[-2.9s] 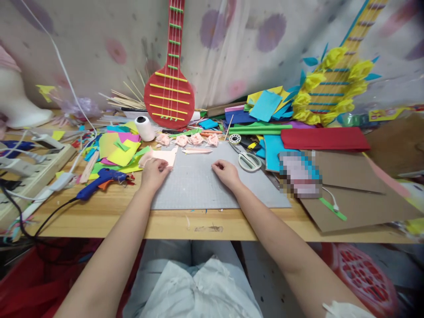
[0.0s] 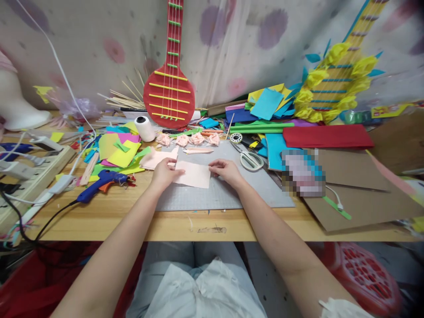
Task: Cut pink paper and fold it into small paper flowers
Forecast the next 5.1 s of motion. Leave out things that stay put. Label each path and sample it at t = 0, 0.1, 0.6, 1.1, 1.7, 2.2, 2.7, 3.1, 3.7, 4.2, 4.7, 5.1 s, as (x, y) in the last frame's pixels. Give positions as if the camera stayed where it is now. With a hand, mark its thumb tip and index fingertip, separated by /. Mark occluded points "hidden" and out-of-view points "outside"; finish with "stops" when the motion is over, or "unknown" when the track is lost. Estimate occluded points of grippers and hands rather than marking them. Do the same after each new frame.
thin pale pink tissue sheet: (193, 174) (192, 174) (194, 174) (194, 177) (195, 175) (196, 176) (207, 171) (206, 172) (206, 169) stops
pink tissue paper piece: (192, 173) (192, 174) (193, 173) (193, 171) (194, 174) (192, 171) (165, 160) stops
left hand: (186, 172)/(177, 162) (185, 172)/(176, 163) (181, 168)/(176, 162) (183, 170)/(175, 164) (188, 173)/(179, 166) (182, 169)/(177, 163) (152, 153)/(150, 138) (195, 182)/(206, 168) (194, 171)/(196, 162) (195, 166)/(189, 155) (192, 164)/(182, 151) (192, 164)/(182, 151)
right hand: (208, 168)/(209, 166) (207, 168)/(208, 166) (207, 170)/(208, 166) (209, 170)/(209, 165) (209, 169)/(212, 166) (208, 169)/(209, 165) (218, 166)/(218, 159) (218, 180)/(210, 170) (217, 170)/(218, 163) (219, 166)/(221, 160) (218, 164)/(218, 157) (218, 163)/(217, 157)

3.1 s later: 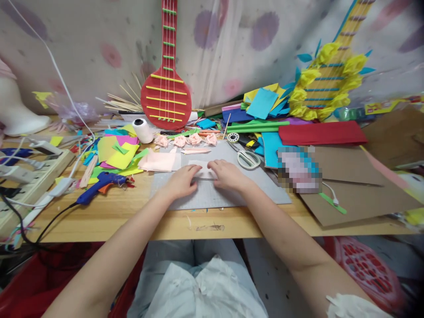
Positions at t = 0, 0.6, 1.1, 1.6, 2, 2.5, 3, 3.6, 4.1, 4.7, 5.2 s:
left hand: (194, 181)/(204, 167) (192, 170)/(194, 161) (192, 166)/(186, 155) (190, 164)/(180, 152) (190, 164)/(179, 151) (191, 164)/(185, 157) (192, 163)/(193, 164) (212, 180)/(212, 167) (212, 181)/(210, 167) stops
right hand: (216, 179)/(208, 170) (215, 169)/(216, 163) (217, 165)/(218, 159) (216, 163)/(215, 156) stops

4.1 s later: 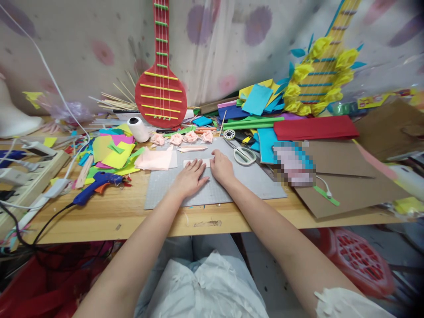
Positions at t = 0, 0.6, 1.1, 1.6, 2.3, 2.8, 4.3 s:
left hand: (208, 178)/(206, 165) (210, 181)/(209, 167) (210, 181)/(208, 167) (186, 165)/(184, 153) (196, 170)/(200, 161) (186, 154)/(185, 152) (191, 173)/(193, 173)
right hand: (213, 160)/(211, 155) (214, 163)/(211, 154) (211, 162)/(210, 154) (212, 162)/(211, 156) (210, 167)/(203, 150) (208, 163)/(206, 166) (200, 170)/(200, 171)

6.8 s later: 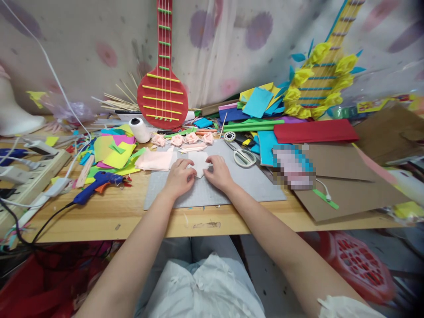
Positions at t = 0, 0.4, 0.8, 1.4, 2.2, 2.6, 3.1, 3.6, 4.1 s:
left hand: (192, 175)/(196, 175) (189, 175)/(199, 162) (194, 172)/(199, 161) (194, 175)/(194, 175) (199, 171)/(197, 173) (198, 172)/(197, 171) (200, 175)/(197, 172) (200, 176)/(196, 172) (193, 172)/(196, 171)
right hand: (207, 169)/(205, 163) (203, 173)/(200, 168) (203, 173)/(200, 169) (204, 172)/(201, 168) (203, 171)/(200, 169) (204, 171)/(201, 169) (203, 172)/(201, 172) (203, 171)/(201, 171) (199, 177)/(200, 172)

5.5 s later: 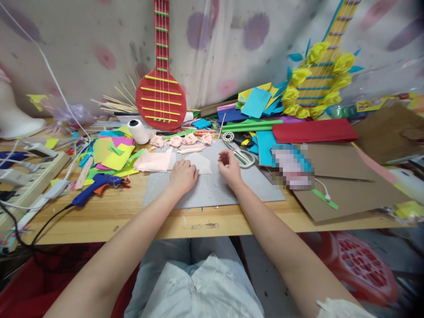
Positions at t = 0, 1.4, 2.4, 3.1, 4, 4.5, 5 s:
left hand: (198, 171)/(194, 171) (196, 165)/(194, 161) (188, 165)/(184, 157) (186, 175)/(189, 171) (185, 174)/(189, 173) (190, 177)/(194, 171) (189, 178)/(195, 175)
right hand: (220, 164)/(219, 155) (216, 169)/(210, 164) (200, 175)/(195, 170) (197, 171)/(197, 172) (197, 168)/(198, 166) stops

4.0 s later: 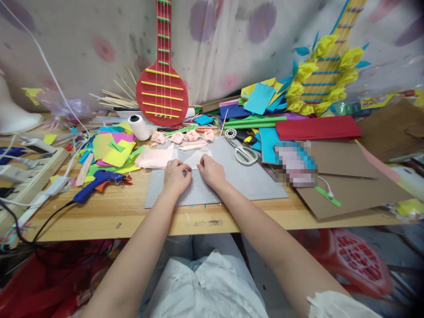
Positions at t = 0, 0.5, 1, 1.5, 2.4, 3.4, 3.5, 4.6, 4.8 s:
left hand: (188, 171)/(192, 170) (193, 174)/(197, 168) (192, 175)/(198, 172) (191, 175)/(196, 170) (192, 170)/(195, 172) (194, 167)/(201, 156) (194, 167)/(202, 157) (199, 172)/(196, 168) (200, 173)/(196, 168)
right hand: (199, 165)/(201, 162) (199, 165)/(201, 163) (198, 165)/(201, 163) (206, 165)/(203, 161) (209, 162)/(209, 159) (204, 169)/(199, 163) stops

